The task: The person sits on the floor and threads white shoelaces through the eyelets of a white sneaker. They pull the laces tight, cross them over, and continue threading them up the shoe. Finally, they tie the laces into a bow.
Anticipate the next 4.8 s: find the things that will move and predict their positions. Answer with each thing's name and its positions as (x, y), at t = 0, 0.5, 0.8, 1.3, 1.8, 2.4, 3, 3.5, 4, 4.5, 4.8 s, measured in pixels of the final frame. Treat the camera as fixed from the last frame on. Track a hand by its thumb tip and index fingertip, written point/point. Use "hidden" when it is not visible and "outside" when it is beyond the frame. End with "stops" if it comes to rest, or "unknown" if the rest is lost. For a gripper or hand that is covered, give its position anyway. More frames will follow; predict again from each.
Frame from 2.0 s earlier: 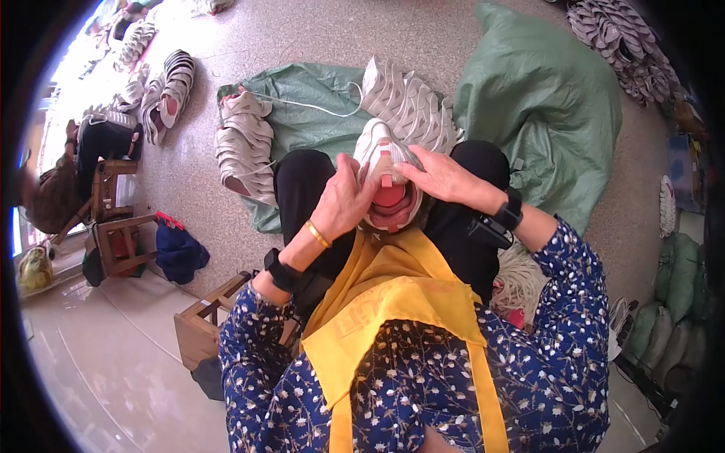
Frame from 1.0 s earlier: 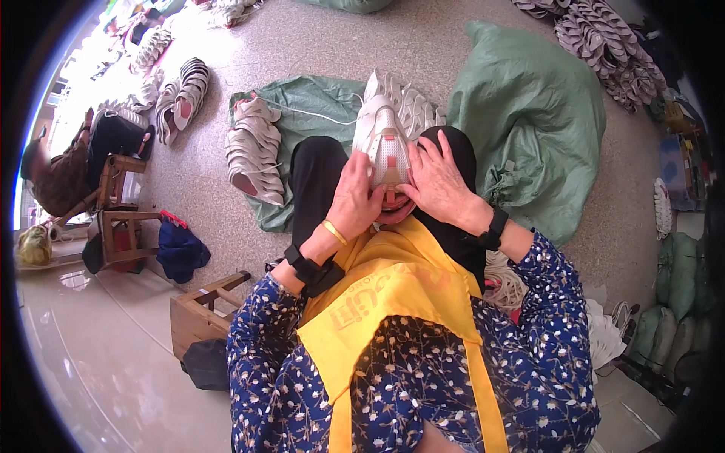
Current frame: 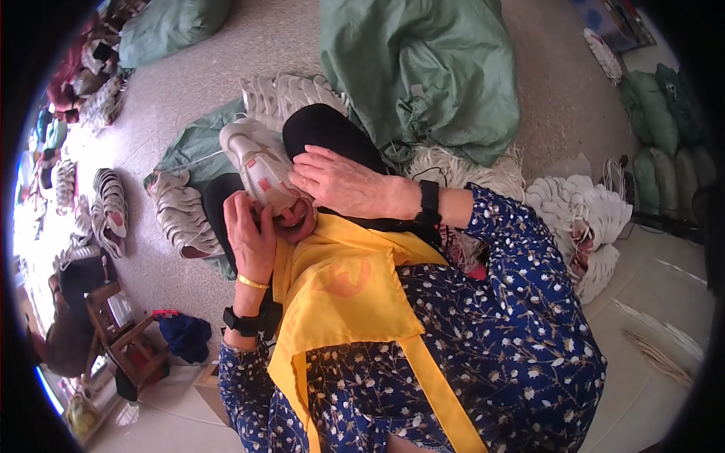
white sneaker with pink trim: (267, 179) (265, 185) (263, 186) (263, 185) (262, 185) (247, 192) stops
white shoelace: hidden hidden hidden (442, 176) (458, 130) (281, 164) (321, 161) (340, 149) (328, 154) stops
left hand: (264, 206)/(252, 194) (257, 212)/(244, 197) (256, 213)/(243, 201) (254, 215)/(243, 203) (256, 215)/(243, 204) (293, 211)/(278, 188) (259, 222)/(256, 223) (268, 214)/(268, 217) (281, 212)/(277, 215) (255, 206)/(246, 202) (256, 208)/(246, 205)
right hand: (316, 202)/(293, 179) (419, 209)/(417, 203) (438, 201)/(442, 194) (435, 177)/(437, 178) (455, 125)/(452, 130) (280, 175)/(282, 175) (400, 85)/(394, 90) (420, 77)/(418, 78) (287, 207)/(275, 202) (281, 196)/(278, 191) (282, 193)/(279, 188)

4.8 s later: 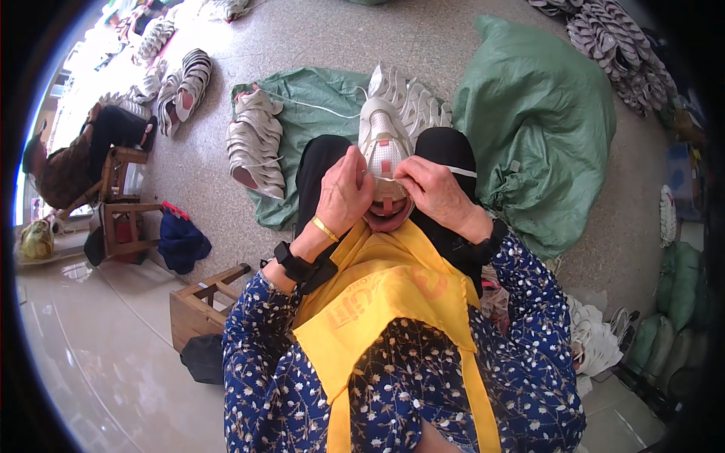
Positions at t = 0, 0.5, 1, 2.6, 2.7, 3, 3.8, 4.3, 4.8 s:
white sneaker with pink trim: (385, 162) (385, 162) (385, 162) (390, 175) stops
white shoelace: (459, 171) (454, 172) (402, 162) (404, 152) stops
left hand: (366, 176)/(360, 168) (378, 175)/(367, 172) (384, 159)/(370, 156) (393, 157)/(373, 157) stops
right hand: (402, 180)/(402, 175) (410, 184)/(413, 179) (409, 165)/(416, 165) (412, 153)/(416, 153) stops

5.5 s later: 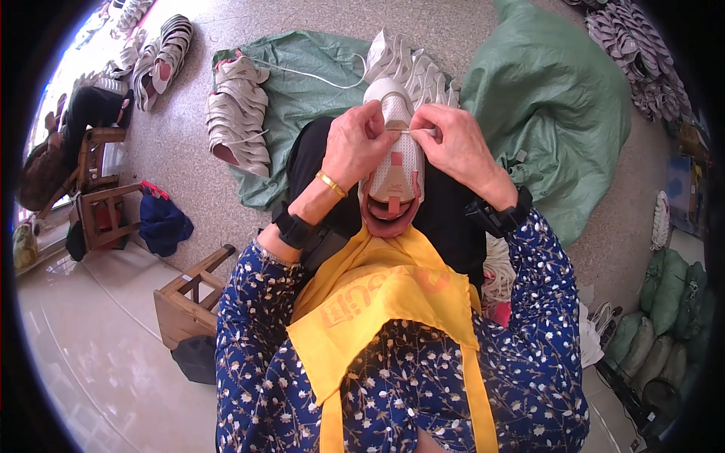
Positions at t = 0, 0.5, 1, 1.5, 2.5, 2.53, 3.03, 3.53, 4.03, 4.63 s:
white shoelace: (410, 133) (406, 131) (403, 132) (397, 133) (395, 129) (396, 128) (365, 132) (368, 130) (368, 128) (374, 127)
left hand: (396, 134)/(374, 131) (397, 134)/(371, 132) (394, 134)/(372, 131) (380, 130)/(371, 128) (382, 126)/(379, 122) (381, 126)/(377, 121) (291, 142)/(286, 142) (312, 138)/(309, 133) (298, 138)/(303, 129) (210, 162)/(209, 157)
right hand: (417, 128)/(420, 126) (411, 126)/(412, 121) (411, 127)/(415, 123) (407, 127)/(412, 125) (406, 129)/(411, 121) (408, 130)/(411, 122) (436, 135)/(430, 122) (433, 126)/(428, 118) (436, 131)/(435, 126) (492, 135)/(488, 133)

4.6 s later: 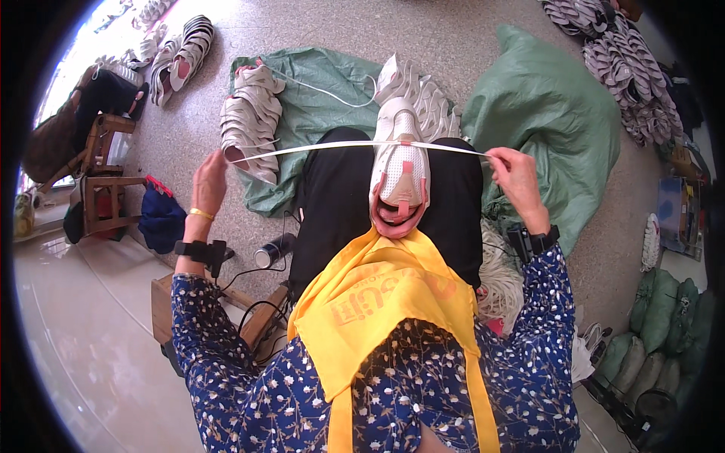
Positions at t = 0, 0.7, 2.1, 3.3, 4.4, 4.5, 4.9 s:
white shoelace: (385, 143) (393, 143) (394, 142) (400, 143) stops
left hand: (222, 163)/(221, 158) (147, 195)/(146, 195) (347, 196)/(341, 199) (378, 144)/(370, 143) (380, 139)/(377, 139) (380, 140)/(375, 138) (385, 140)/(382, 137)
right hand: (492, 156)/(489, 154) (573, 207)/(568, 202) (449, 177)/(443, 176) (422, 142)/(419, 135) stops

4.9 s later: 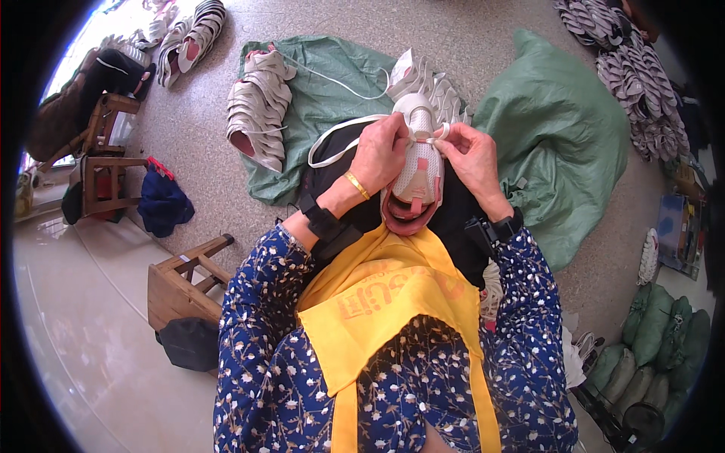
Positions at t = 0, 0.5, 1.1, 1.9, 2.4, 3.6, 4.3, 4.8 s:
left hand: (402, 133)/(399, 130) (397, 133)/(395, 126) (427, 143)/(403, 129) (426, 144)/(407, 124) (426, 141)/(405, 121) (398, 159)/(404, 135) (399, 145)/(400, 133) (401, 140)/(403, 134)
right hand: (437, 141)/(437, 133) (436, 137)/(444, 137) (440, 152)/(443, 140) (441, 142)/(439, 135) (438, 142)/(440, 137) (437, 157)/(433, 148) (410, 145)/(417, 142) (411, 138)/(418, 136)

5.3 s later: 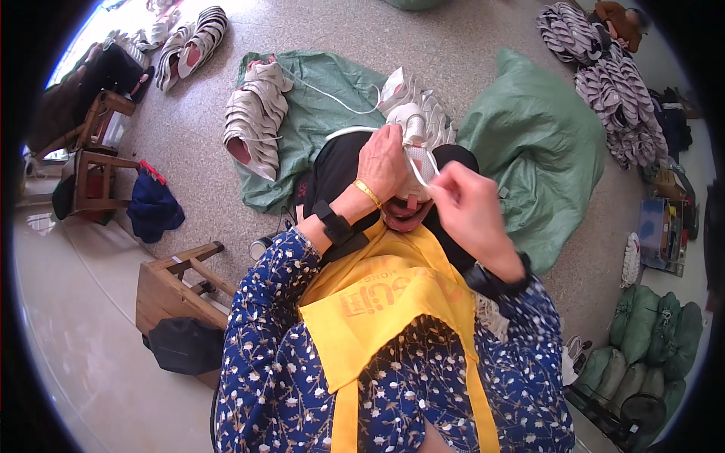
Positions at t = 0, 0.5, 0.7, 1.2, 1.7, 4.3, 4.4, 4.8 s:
white sneaker with pink trim: (415, 168) (433, 191) stops
white shoelace: (420, 168) (480, 161) (482, 149) (476, 139) (466, 144) (492, 92) (544, 114) (467, 158)
left hand: (398, 146)/(397, 139) (454, 158)/(452, 148) (468, 147)/(460, 147) (475, 138)/(471, 142) (468, 135)/(462, 143) (422, 161)/(417, 138) (419, 166)/(408, 149) (371, 158)/(357, 154)
right hand: (433, 189)/(440, 189) (508, 162)/(512, 169) (515, 143)/(514, 141) (497, 113)/(488, 114) (475, 130)/(467, 122) unknown

